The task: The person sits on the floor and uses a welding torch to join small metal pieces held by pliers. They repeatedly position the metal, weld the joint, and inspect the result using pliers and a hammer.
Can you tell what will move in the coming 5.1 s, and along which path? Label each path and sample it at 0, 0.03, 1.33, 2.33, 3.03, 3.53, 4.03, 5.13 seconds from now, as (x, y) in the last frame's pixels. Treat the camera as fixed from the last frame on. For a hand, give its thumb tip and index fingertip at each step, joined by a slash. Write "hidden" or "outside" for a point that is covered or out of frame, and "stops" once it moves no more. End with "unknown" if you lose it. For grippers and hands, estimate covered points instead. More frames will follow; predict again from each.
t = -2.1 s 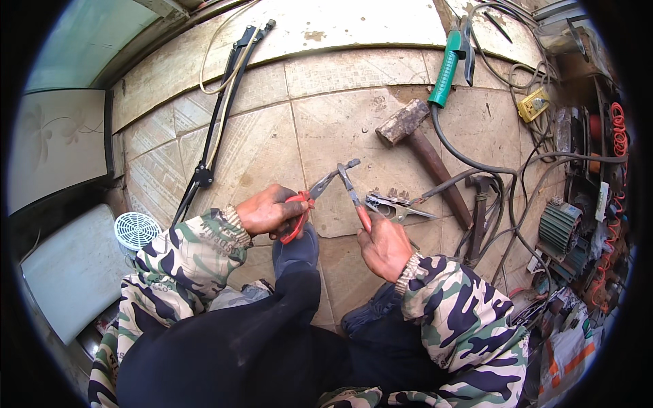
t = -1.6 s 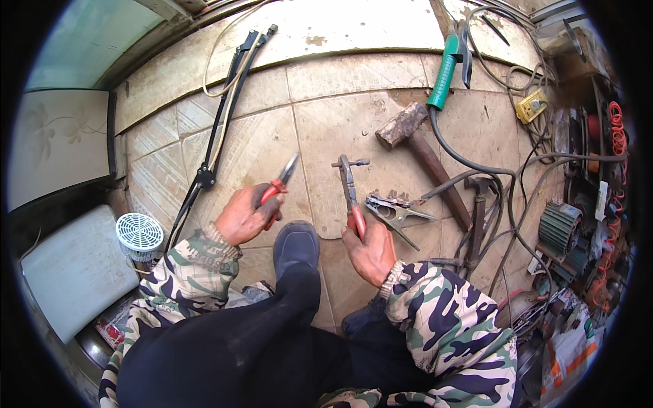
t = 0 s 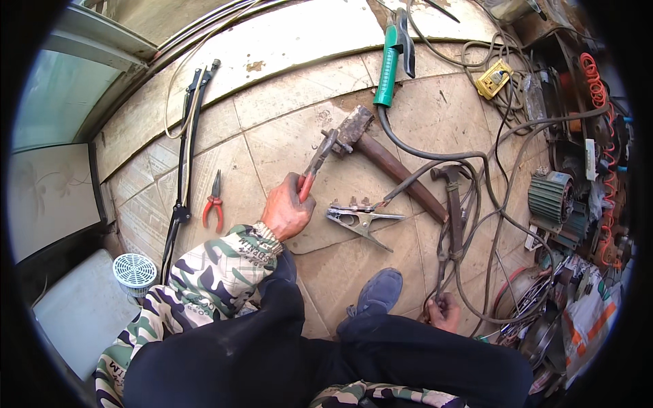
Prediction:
large red-handled combination pliers: (311, 171) (312, 171) (318, 164) (305, 160) (294, 158) (294, 161) (297, 170) (307, 173)
small metal rod workpiece: (338, 142) (339, 142) (337, 133) (343, 158) (329, 162) (331, 161) (323, 147) (330, 140)
chipping hammer with spring handle: (442, 279) (447, 277) (372, 168) (379, 177) (365, 186) (373, 184) (372, 176) (372, 166)
left hand: (307, 194)/(300, 184) (307, 193)/(299, 183) (314, 189)/(300, 180) (295, 159)/(284, 148) (294, 159)/(276, 143) (286, 163)/(276, 148) (293, 197)/(281, 186) (304, 182)/(309, 198)
right hand: (434, 301)/(434, 300) (436, 295)/(435, 296) (372, 203)/(380, 217) (380, 205)/(382, 222) (377, 220)/(380, 229) (383, 216)/(383, 229) (375, 209)/(376, 227) (371, 202)/(372, 217)

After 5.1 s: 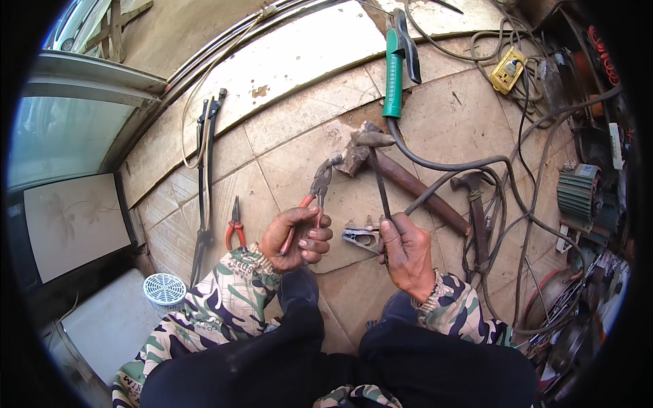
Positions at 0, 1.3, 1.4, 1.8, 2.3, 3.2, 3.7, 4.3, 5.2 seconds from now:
large red-handled combination pliers: (315, 196) (325, 194) (325, 194) (332, 193) (326, 188) (310, 179) (309, 164) (306, 170) (312, 203)
small metal rod workpiece: (336, 160) (335, 162) (335, 162) (341, 163) (339, 161) (349, 173) (348, 170) (344, 179) (324, 166)
chipping hammer with spring handle: (381, 184) (369, 195) (367, 197) (373, 195) (385, 191) (394, 186) (394, 191) (378, 197) (401, 203)
left hand: (314, 205)/(319, 221) (340, 212)/(328, 226) (341, 214)/(326, 225) (345, 218)/(324, 219) (336, 213)/(314, 208) (300, 184)/(287, 172) (299, 157)/(283, 152) (297, 160)/(282, 150) (312, 229)/(324, 236)
right hand: (381, 222)/(384, 236) (378, 232)/(386, 242) (376, 231)/(384, 243) (379, 229)/(386, 243) (380, 229)/(384, 245) (398, 226)/(405, 240) (398, 230)/(404, 240) (394, 229)/(404, 238) (394, 242)/(393, 250)

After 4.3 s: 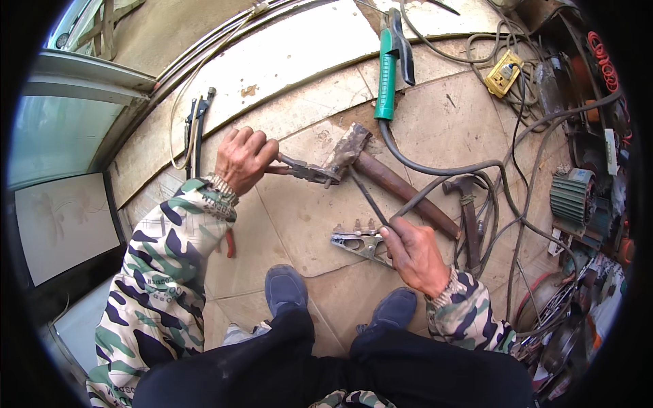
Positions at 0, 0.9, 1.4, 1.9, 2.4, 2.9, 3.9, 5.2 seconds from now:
large red-handled combination pliers: (294, 168) (300, 203) (326, 204) (327, 188) (327, 188) (329, 183) (319, 187) (317, 206)
small metal rod workpiece: (333, 178) (312, 164) (339, 163) (346, 148) (348, 149) (346, 142) (338, 149) (325, 167)
chipping hammer with spring handle: (368, 198) (392, 204) (398, 201) (383, 194) (382, 191) (380, 187) (400, 200) (391, 215)
left hand: (284, 157)/(268, 147) (300, 230)/(312, 237) (322, 222)/(338, 237) (323, 210)/(343, 220) (324, 208)/(343, 219) (326, 209)/(343, 218) (328, 219)/(322, 221) (314, 241)/(336, 252)
right hand: (384, 230)/(395, 240) (384, 245)/(383, 252) (391, 242)/(386, 252) (385, 234)/(384, 246) (384, 231)/(389, 248) (387, 231)/(390, 245) (390, 240)/(387, 251) (385, 256)/(382, 268)

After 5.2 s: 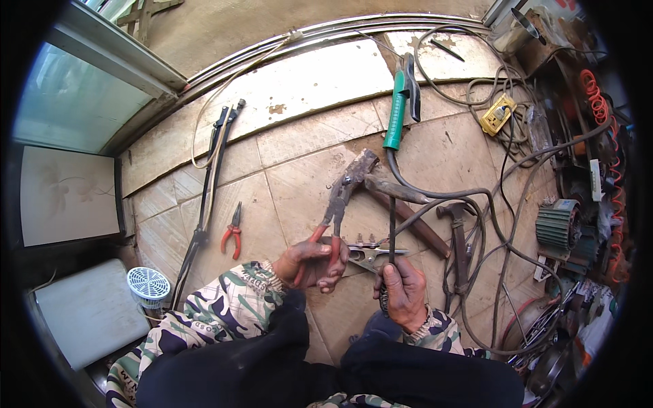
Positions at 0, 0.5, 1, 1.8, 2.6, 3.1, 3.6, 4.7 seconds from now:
large red-handled combination pliers: (332, 217) (328, 230) (326, 213) (318, 231) (317, 211) (321, 233) (320, 229) (323, 239)
small metal rod workpiece: (342, 185) (337, 187) (347, 181) (352, 216) (332, 184) (354, 215) (349, 207) (354, 223)
chipping hammer with spring handle: (393, 231) (390, 237) (398, 241) (396, 250) (401, 246) (398, 251) stops
left hand: (327, 245)/(343, 259) (307, 243)/(324, 276) (335, 253)/(327, 252) (322, 241)/(306, 230) (321, 245)/(303, 227) (312, 240)/(296, 237) stops
right hand: (385, 265)/(381, 276) (385, 272)/(381, 284) (386, 275)/(385, 286) (381, 285)/(383, 289) (387, 281)/(385, 288) (384, 286)/(384, 292) stops

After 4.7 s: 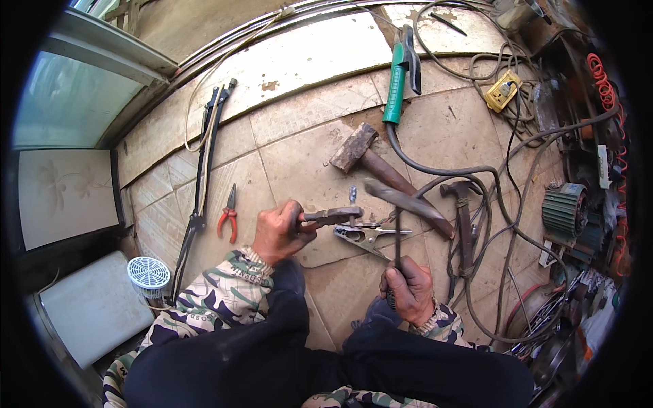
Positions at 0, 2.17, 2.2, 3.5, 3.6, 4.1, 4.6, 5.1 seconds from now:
large red-handled combination pliers: (320, 218) (306, 225) (309, 227) (318, 222) (323, 224) (339, 217) (332, 213) (322, 208)
small metal rod workpiece: (353, 201) (324, 196) (327, 199) (337, 195) (346, 196) (361, 200) (349, 193) (334, 187)
chipping hammer with spring handle: (398, 235) (356, 295) stops
metal welding ground clamp: (365, 236) (365, 236) (364, 235) (364, 247) (363, 248) (364, 247) (358, 252) (345, 254)
left hand: (309, 220)/(295, 217) (311, 253)/(315, 247) (312, 254)/(315, 249) (320, 253)/(322, 246) (321, 253)/(322, 242) (331, 246)/(317, 228) (330, 249)/(314, 232) (338, 248)/(324, 226)
right hand: (385, 265)/(387, 277) (378, 261)/(402, 228) (378, 260)/(400, 228) (387, 268)/(399, 258) (386, 268)/(398, 260) (381, 270)/(392, 258) (353, 285)/(379, 259) (331, 305)/(359, 258)

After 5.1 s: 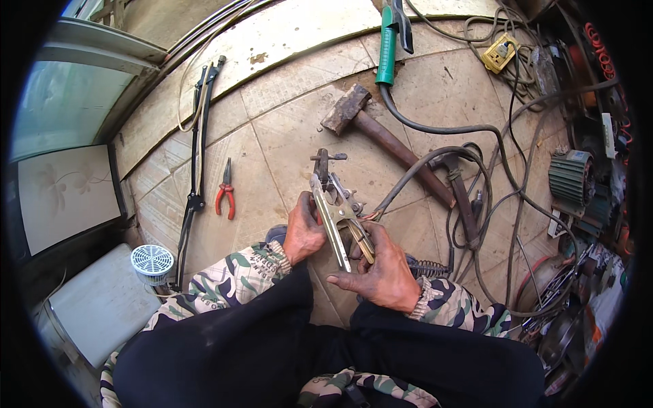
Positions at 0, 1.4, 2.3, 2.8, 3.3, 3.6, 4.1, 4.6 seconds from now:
large red-handled combination pliers: (321, 178) (322, 185) (323, 204) (317, 190) (319, 165) (322, 170) (321, 186) (319, 180)
small metal rod workpiece: (332, 157) (334, 160) (353, 186) (345, 171) (344, 146) (347, 151) (347, 166) (344, 159)
metal welding ground clamp: (340, 218) (326, 225) (342, 232) (344, 217) (344, 194) (346, 198) (345, 207) (345, 204)
green welding electrode holder: (389, 44) (389, 44) (389, 44) (389, 44) (389, 44) (389, 44) (389, 45) (414, 41)
left hand: (340, 220)/(324, 197) (329, 212)/(335, 187) (324, 220)/(309, 204) (314, 204)/(301, 195) (314, 180)/(299, 172) (315, 184)/(300, 176) (314, 194)/(301, 185) (314, 190)/(301, 183)
right hand: (332, 277)/(359, 226) (342, 296)/(342, 259) (341, 276)/(359, 245) (351, 248)/(368, 215) (413, 223)/(424, 203) (445, 121)/(457, 114) (399, 54)/(416, 66) (438, 33)/(430, 41)

